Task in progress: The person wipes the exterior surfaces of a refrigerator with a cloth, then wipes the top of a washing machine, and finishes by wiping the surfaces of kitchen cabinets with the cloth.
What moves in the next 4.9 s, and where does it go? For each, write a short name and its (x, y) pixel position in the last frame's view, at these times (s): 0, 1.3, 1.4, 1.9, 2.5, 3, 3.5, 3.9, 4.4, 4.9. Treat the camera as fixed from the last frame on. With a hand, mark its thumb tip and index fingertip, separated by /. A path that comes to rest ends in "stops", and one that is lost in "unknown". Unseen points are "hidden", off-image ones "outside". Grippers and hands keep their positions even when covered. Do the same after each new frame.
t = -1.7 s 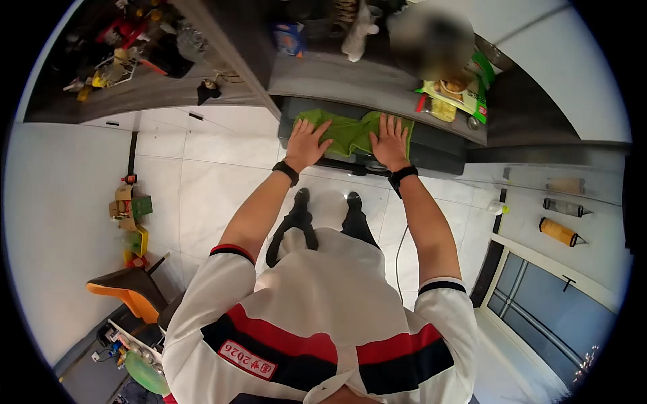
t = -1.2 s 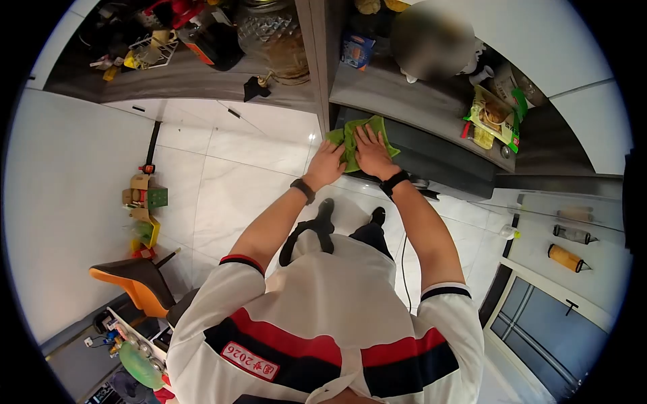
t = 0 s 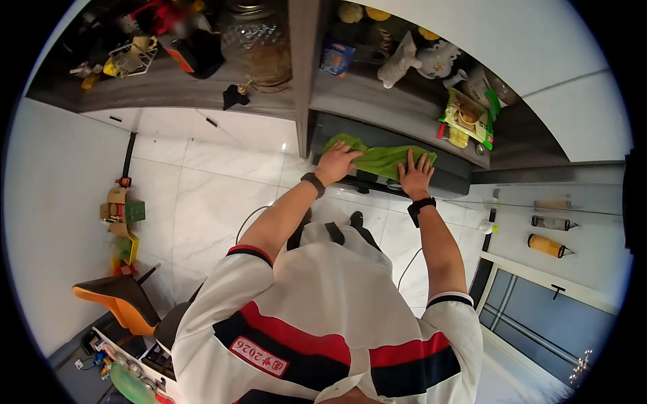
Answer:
green cleaning cloth: (380, 159) (397, 169) (406, 171) (441, 184) (435, 185) (382, 169) (334, 157) (355, 159) (408, 171) (435, 175)
left hand: (352, 165)/(361, 151) (373, 174)/(388, 164) (381, 177)/(396, 167) (424, 185)/(433, 182) (415, 182)/(421, 179) (350, 170)/(358, 165) (312, 164)/(322, 160) (325, 163)/(337, 158) (378, 168)/(387, 160) (410, 178)/(421, 167)
right hand: (399, 165)/(411, 150) (417, 177)/(419, 160) (426, 180)/(430, 163) (458, 193)/(467, 184) (444, 188)/(452, 178) (392, 170)/(401, 156) (338, 164)/(339, 148) (364, 169)/(370, 155) (423, 177)/(432, 169) (451, 179)/(459, 176)

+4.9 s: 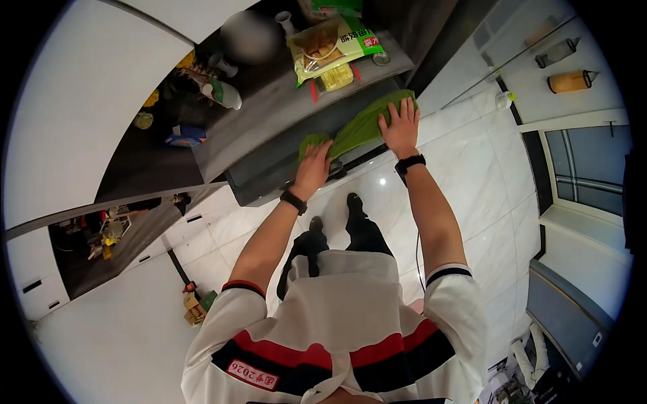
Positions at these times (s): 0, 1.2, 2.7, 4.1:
green cleaning cloth: (357, 130) (253, 191) (229, 211) (257, 200)
left hand: (329, 158)/(330, 140) (240, 211)/(246, 205) (203, 225)/(205, 222) (222, 207)/(226, 197)
right hand: (381, 115)/(390, 103) (256, 198)/(253, 182) (232, 215)/(230, 199) (264, 199)/(284, 188)

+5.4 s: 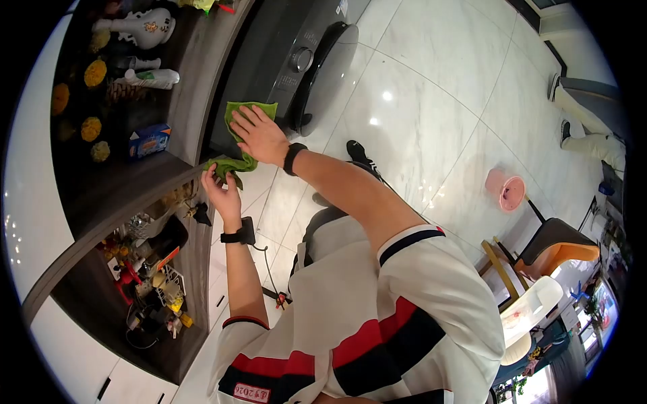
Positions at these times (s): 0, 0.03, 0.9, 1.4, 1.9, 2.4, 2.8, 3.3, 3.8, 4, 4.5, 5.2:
green cleaning cloth: (243, 142) (242, 143) (234, 155) (235, 143) (224, 170) (191, 231) (175, 247) (113, 251) (57, 249) (64, 236) (137, 188) (103, 231)
left hand: (228, 173)/(216, 164) (228, 174)/(216, 165) (220, 200)/(206, 193) (227, 192)/(213, 182) (216, 215)/(201, 207) (182, 253)/(177, 254) (175, 260)/(172, 259) (128, 260)/(118, 257) (81, 234)/(67, 231) (88, 224)/(73, 210) (168, 173)/(146, 165) (124, 231)/(107, 223)
right hand: (240, 144)/(233, 122) (242, 146)/(234, 126) (240, 147)/(231, 126) (240, 118)/(237, 91) (237, 148)/(229, 139) (208, 195)/(200, 193) (172, 222)/(159, 221) (82, 230)/(66, 230) (55, 274)/(32, 280) (67, 264)/(43, 272) (128, 212)/(104, 209) (89, 242)/(69, 227)

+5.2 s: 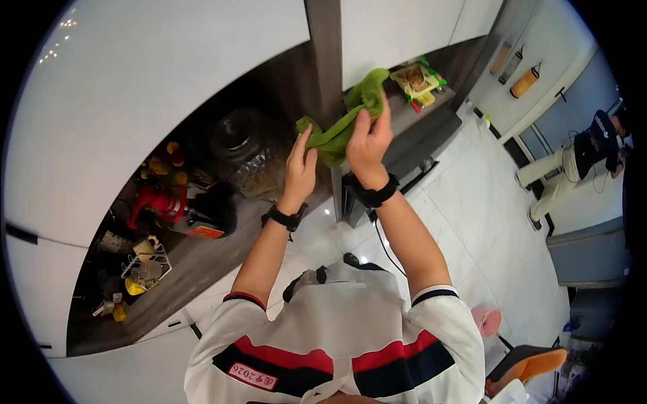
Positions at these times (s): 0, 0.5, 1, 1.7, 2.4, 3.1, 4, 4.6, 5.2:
green cleaning cloth: (342, 124) (317, 80) (375, 75) (281, 90) (402, 32) (394, 30) (421, 36) (429, 45) (428, 52)
left hand: (314, 149)/(308, 126) (264, 154)/(246, 133) (312, 138)/(291, 107) (242, 192)/(188, 177) (371, 105)/(333, 73) (387, 74)/(359, 49) (382, 81)/(361, 49) (398, 72)/(378, 41) (403, 66)/(399, 32)
right hand: (361, 112)/(375, 88) (328, 26)/outside (403, 29)/(415, 6) (309, 37)/outside (393, 7)/outside (405, 29)/outside (425, 6)/outside (426, 30)/outside (439, 46)/(444, 30)

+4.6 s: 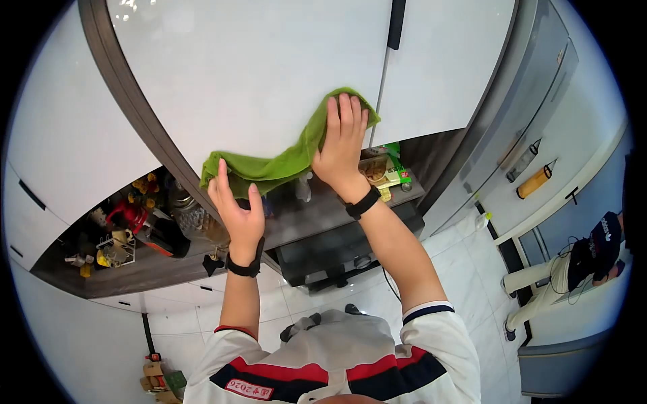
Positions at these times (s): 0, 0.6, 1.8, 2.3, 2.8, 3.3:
green cleaning cloth: (294, 159) (306, 163) (266, 204) (286, 189) (254, 181) (232, 191)
left hand: (250, 187)/(221, 161) (267, 179)/(250, 149) (201, 210)/(195, 201) (272, 208)/(264, 176) (220, 210)/(191, 185) (208, 222)/(181, 207)
right hand: (317, 134)/(332, 96) (346, 150)/(344, 132) (340, 179)/(343, 169) (327, 160)/(335, 149) (315, 152)/(323, 140) (240, 184)/(229, 160)

